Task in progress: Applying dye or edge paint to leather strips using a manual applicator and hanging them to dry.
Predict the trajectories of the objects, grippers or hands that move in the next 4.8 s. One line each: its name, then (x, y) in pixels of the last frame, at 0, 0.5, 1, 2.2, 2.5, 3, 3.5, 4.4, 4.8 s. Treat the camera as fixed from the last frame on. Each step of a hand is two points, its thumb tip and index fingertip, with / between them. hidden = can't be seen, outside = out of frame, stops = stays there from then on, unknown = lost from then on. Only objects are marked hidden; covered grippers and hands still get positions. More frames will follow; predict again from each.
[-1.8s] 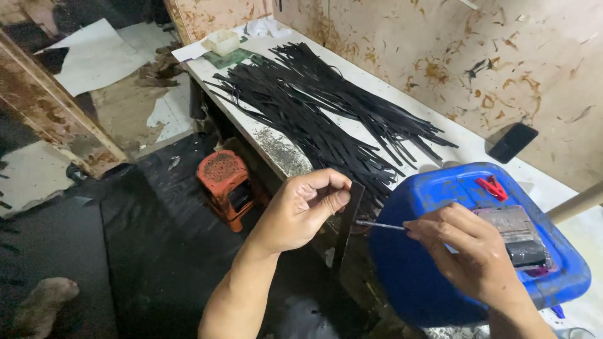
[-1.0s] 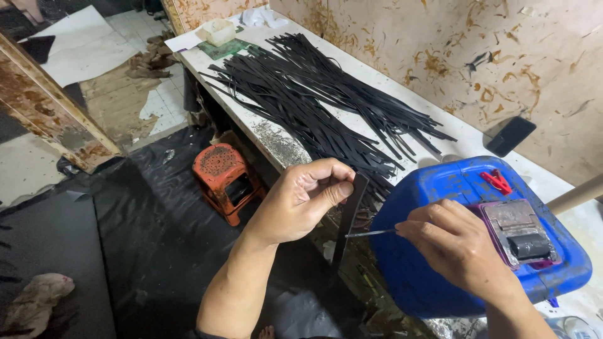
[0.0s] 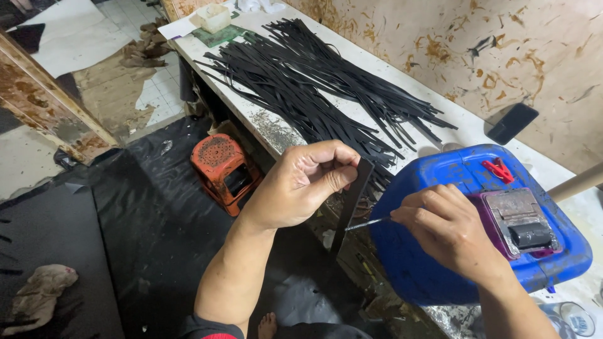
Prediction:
black leather strip: (350, 207) (351, 199) (350, 197) (344, 224) (343, 224) (323, 214) (237, 182) (185, 144) (168, 78)
thin metal applicator rod: (370, 222) (366, 226) (368, 223) (562, 192) (557, 196) hidden hidden hidden hidden
left hand: (356, 173)/(360, 173) (358, 160)/(363, 160) (358, 159)/(362, 162) (331, 198)/(329, 198) (331, 200)/(325, 201) (310, 185)/(310, 190) (226, 168)/(226, 172) (52, 142)/(42, 148) (20, 117)/(19, 123)
right hand: (400, 215)/(397, 218) (398, 219)/(391, 221) (401, 211)/(390, 217) (549, 218)/(554, 216) (556, 220)/(553, 223) (555, 206)/(559, 216) (257, 213)/(277, 211) (235, 171)/(244, 177) (210, 84)/(215, 89)

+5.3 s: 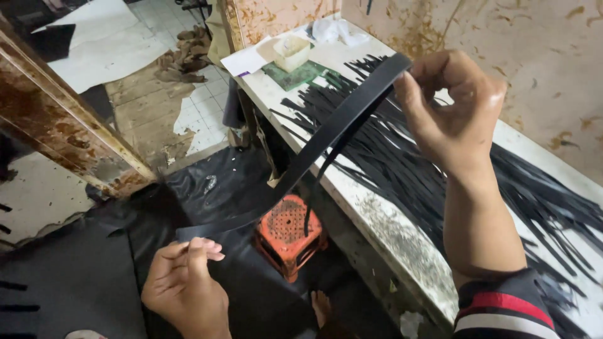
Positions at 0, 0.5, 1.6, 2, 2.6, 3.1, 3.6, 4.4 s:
black leather strip: (363, 96) outside outside outside outside outside outside outside
left hand: (196, 240)/(196, 250) (198, 152)/(206, 157) outside outside outside outside outside outside
right hand: (401, 73)/(411, 87) outside outside outside outside outside outside outside

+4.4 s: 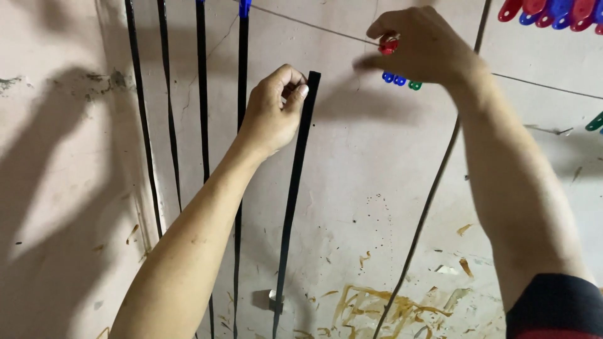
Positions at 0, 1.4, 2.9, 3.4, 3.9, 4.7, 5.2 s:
black leather strip: (292, 202) (329, 182) (278, 168) (283, 171) (289, 194) (241, 284) (241, 284)
red clothespin: (388, 43) (365, 46) hidden hidden (302, 39) hidden hidden
left hand: (303, 88)/(305, 93) (346, 77)/(348, 82) (281, 162)/(278, 157) (286, 173)/(283, 166) (290, 205)/(283, 193) outside outside
right hand: (354, 70)/(370, 39) (365, 19)/(370, 26) unknown

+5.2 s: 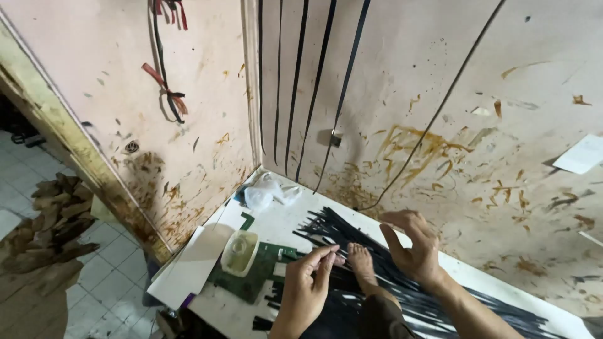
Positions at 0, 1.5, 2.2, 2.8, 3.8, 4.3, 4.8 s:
left hand: (333, 254)/(338, 245) outside outside outside outside outside outside
right hand: (382, 224)/(381, 218) outside outside outside outside outside outside

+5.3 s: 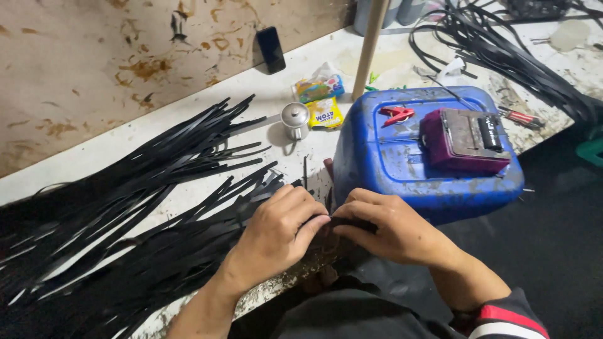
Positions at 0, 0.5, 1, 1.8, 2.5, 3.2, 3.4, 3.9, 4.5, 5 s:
black leather strip: (334, 221) (412, 168) (465, 131) (460, 133) (461, 129) (468, 130) (458, 130) (479, 135) (488, 134) (486, 135)
left hand: (322, 217)/(317, 214) (385, 169)/(388, 165) (437, 133)/(449, 123) (428, 136)/(441, 127) (429, 134)/(440, 127) (438, 133)/(446, 128) (430, 133)/(436, 128) (454, 136)/(453, 138) (472, 136)/(468, 141) (467, 138)/(465, 144)
right hand: (340, 230)/(337, 220) (444, 168)/(431, 161) (495, 133)/(482, 128) (493, 134)/(484, 129) (492, 133)/(482, 127) (500, 133)/(491, 126) (490, 133)/(478, 127) (510, 137)/(502, 137) (514, 134)/(503, 140) (516, 135)/(505, 140)

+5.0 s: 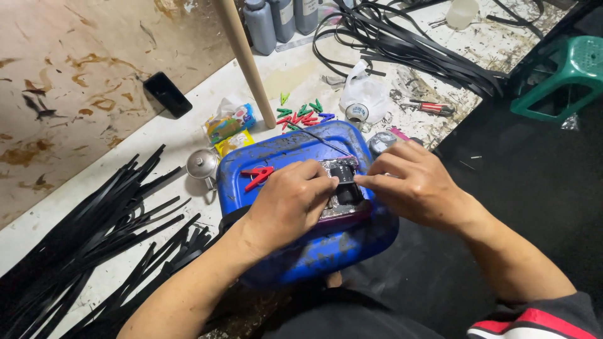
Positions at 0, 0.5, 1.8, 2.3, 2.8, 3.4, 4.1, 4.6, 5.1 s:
black leather strip: (346, 183) (348, 183) (344, 182) (345, 183) (350, 184) (361, 182) (344, 184) (347, 187) (349, 185)
right hand: (370, 180)/(365, 183) (371, 180)/(366, 182) (365, 180)/(360, 182) (361, 182)/(359, 185) (371, 182)/(369, 183) (391, 182)/(389, 183) (357, 184)/(360, 185) (363, 182)/(365, 186) (368, 182)/(371, 186)

